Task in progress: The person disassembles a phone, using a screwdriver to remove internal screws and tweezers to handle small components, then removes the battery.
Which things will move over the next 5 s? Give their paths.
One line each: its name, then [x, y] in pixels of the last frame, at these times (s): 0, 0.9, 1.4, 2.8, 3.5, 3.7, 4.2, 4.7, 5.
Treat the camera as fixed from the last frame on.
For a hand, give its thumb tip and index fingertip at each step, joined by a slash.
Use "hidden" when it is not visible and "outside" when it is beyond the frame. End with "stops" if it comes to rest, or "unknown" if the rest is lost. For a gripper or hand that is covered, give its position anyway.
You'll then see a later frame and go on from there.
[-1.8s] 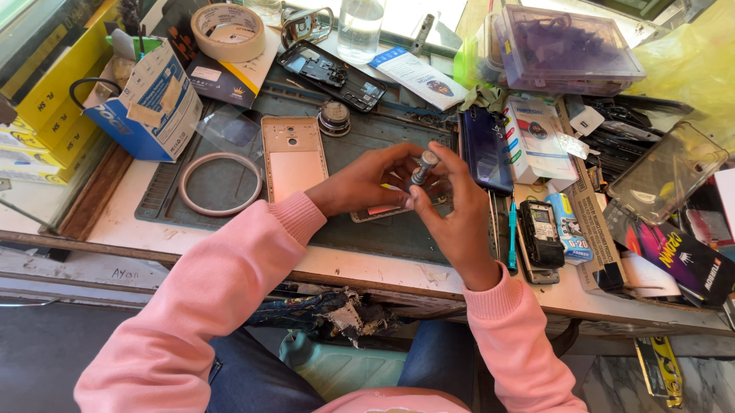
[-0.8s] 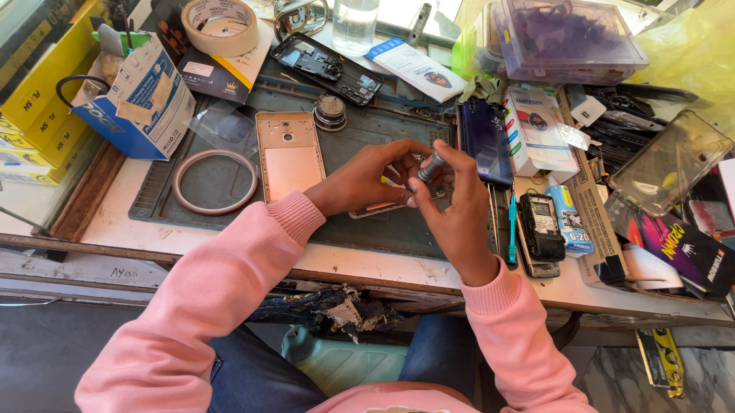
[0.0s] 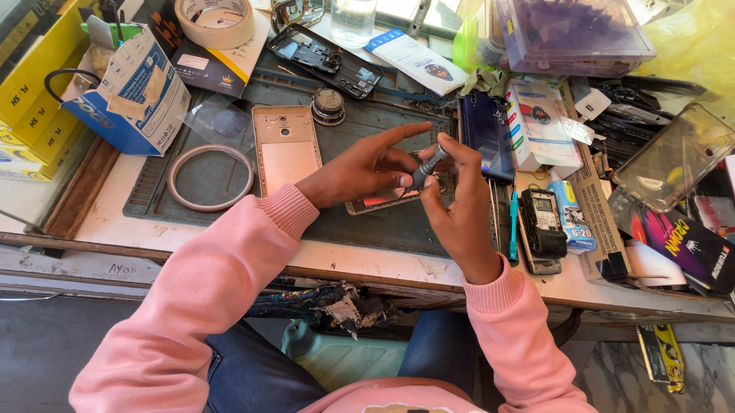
grey precision screwdriver: [427, 169] [426, 169] [423, 169] [433, 171] [448, 165] [464, 172] [504, 185] [488, 185] [428, 175]
left hand: [407, 187]/[427, 124] [408, 192]/[424, 134] [408, 198]/[425, 148] [413, 192]/[431, 132] [404, 187]/[421, 156] [420, 211]/[425, 196] [431, 227]/[430, 220] [423, 194]/[428, 189] [403, 160]/[407, 149]
right hand: [425, 176]/[442, 136] [414, 179]/[439, 140] [412, 183]/[438, 137] [427, 184]/[449, 135] [437, 180]/[469, 134] [455, 183]/[494, 139] [494, 195]/[545, 157] [480, 195]/[528, 154] [415, 194]/[447, 146]

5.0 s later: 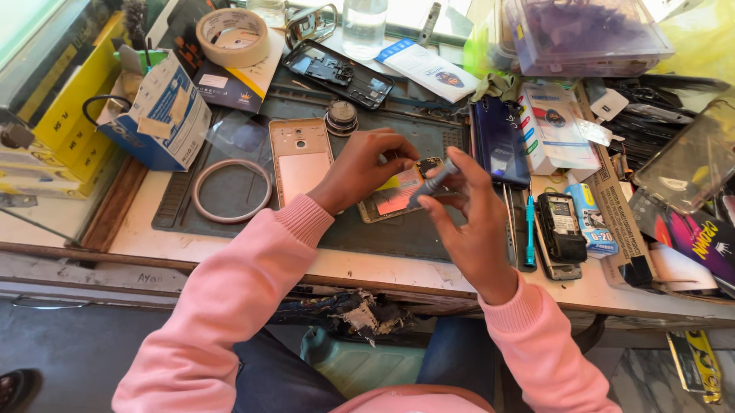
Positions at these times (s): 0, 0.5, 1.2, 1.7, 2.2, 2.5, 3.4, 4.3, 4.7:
grey precision screwdriver: [434, 181] [491, 170] [511, 178] [470, 181] [475, 177] [479, 178] [469, 175] stops
left hand: [410, 166]/[414, 155] [397, 189]/[396, 148] [424, 233]/[445, 168] [364, 189]/[357, 182] [364, 203]/[365, 191] [364, 202]/[369, 190] [393, 221]/[377, 148] [391, 220]/[384, 141] [393, 221]/[385, 140]
right hand: [422, 201]/[452, 152] [482, 178]/[535, 146] [499, 185]/[554, 154] [467, 184]/[491, 167] [479, 174]/[498, 150] [487, 174]/[498, 155] [469, 175]/[491, 147] [474, 171]/[489, 148] [482, 170]/[496, 148]

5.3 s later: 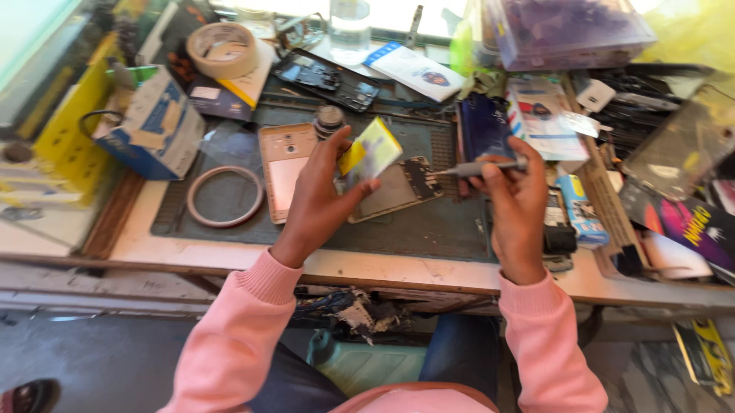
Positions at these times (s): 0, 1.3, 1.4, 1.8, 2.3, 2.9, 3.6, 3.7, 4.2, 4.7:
grey precision screwdriver: [475, 169] [475, 182] [473, 188] [477, 192] [484, 187] [476, 192] stops
flat phone battery with yellow sticker: [371, 154] [479, 373] [473, 369] [411, 204] [422, 239] [351, 204] [265, 156] [275, 168] stops
left hand: [376, 183]/[346, 129] outside/[475, 247] [342, 393]/[467, 231] [423, 208]/[413, 163] [346, 196]/[431, 156] [285, 174]/[330, 119] [269, 133]/[257, 107] [285, 133]/[238, 98] [287, 139]/[206, 88] [318, 174]/[242, 93]
right hand: [489, 166]/[509, 140] [486, 183]/[510, 153] [483, 187]/[506, 157] [488, 190]/[510, 159] [484, 191]/[508, 158] [489, 190]/[512, 159] [487, 189]/[513, 158] [486, 189]/[513, 157] [486, 187]/[508, 158] [484, 189]/[506, 159]

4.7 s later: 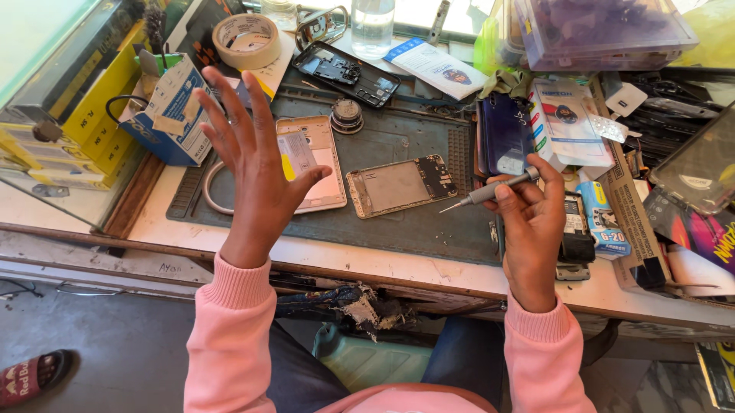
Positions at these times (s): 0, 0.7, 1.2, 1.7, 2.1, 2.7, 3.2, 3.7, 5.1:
grey precision screwdriver: [491, 190] [488, 191] [496, 187] [513, 183] [520, 183] [543, 206] [550, 209] [547, 200] [539, 197]
opened gold phone body with circuit board: [401, 186] [401, 186] [401, 186] [403, 180] [409, 172] [425, 173] [399, 141] [405, 134] [412, 185]
left hand: [330, 167]/[257, 82] [354, 167]/[350, 166] [395, 180]/[380, 132] [403, 206]/[411, 128] [399, 206]/[422, 129] [412, 211]/[419, 156] [372, 134]/[416, 127] [401, 149]/[402, 97] [401, 213]/[424, 135]
right hand: [501, 187]/[526, 157] [499, 188]/[524, 157] [504, 186]/[535, 157] [524, 182]/[570, 161] [529, 184]/[578, 169] [543, 216]/[610, 215] [556, 220]/[623, 215] [551, 211]/[617, 204] [543, 205]/[603, 198]

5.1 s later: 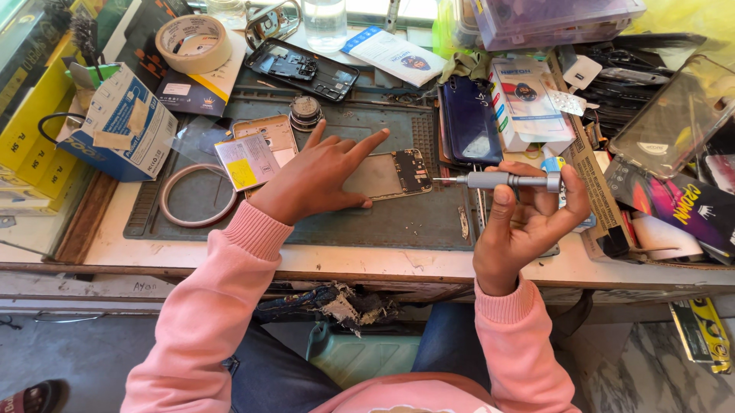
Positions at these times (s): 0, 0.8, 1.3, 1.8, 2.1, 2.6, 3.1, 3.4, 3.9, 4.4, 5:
grey precision screwdriver: [500, 180] [501, 184] [497, 186] [496, 184] [498, 184] [504, 182] [501, 179] [513, 175] [447, 151] [436, 154] [431, 155]
flat phone battery with yellow sticker: [248, 161] [249, 158] [251, 157] [251, 158] [274, 149] [358, 167] [363, 167] [364, 164] [368, 170] [376, 172] [375, 174]
left hand: [369, 207]/[384, 125] [245, 172]/[211, 138] [269, 195]/[216, 108] [266, 192]/[221, 142] [284, 188]/[241, 119] [350, 195]/[358, 105] [373, 187]/[358, 111] [367, 189]/[367, 115] [362, 196]/[390, 140] [369, 194]/[395, 148] [367, 196]/[395, 146]
right hand: [503, 188]/[561, 175] [503, 193]/[566, 177] [502, 194]/[563, 179] [499, 194]/[560, 178] [502, 192]/[562, 177] [509, 188]/[563, 175] [504, 187]/[560, 174] [518, 178]/[570, 157] [453, 169]/[418, 155] [443, 172]/[413, 161] [440, 174]/[408, 164]

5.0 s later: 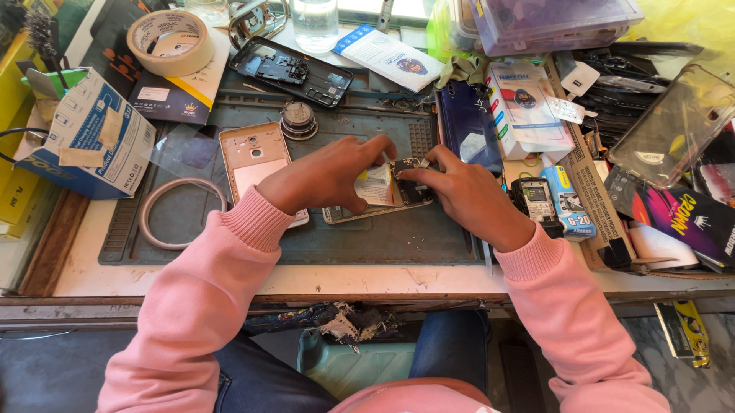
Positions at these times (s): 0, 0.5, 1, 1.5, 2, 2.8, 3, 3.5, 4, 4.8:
left hand: [361, 209]/[390, 155] [362, 210]/[391, 154] [362, 209]/[391, 155] [362, 211]/[391, 156] [362, 211]/[391, 156] [363, 210]/[389, 157] [364, 209]/[390, 148] [363, 219]/[381, 148] [361, 223]/[364, 160] [336, 193]/[336, 190]
right hand: [437, 185]/[403, 174] [436, 186]/[403, 176] [435, 188]/[403, 175] [429, 197]/[403, 176] [436, 194]/[401, 178] [432, 191]/[401, 176] [436, 185]/[399, 165] [437, 177]/[411, 145] [414, 199]/[388, 177] [424, 198]/[421, 161]

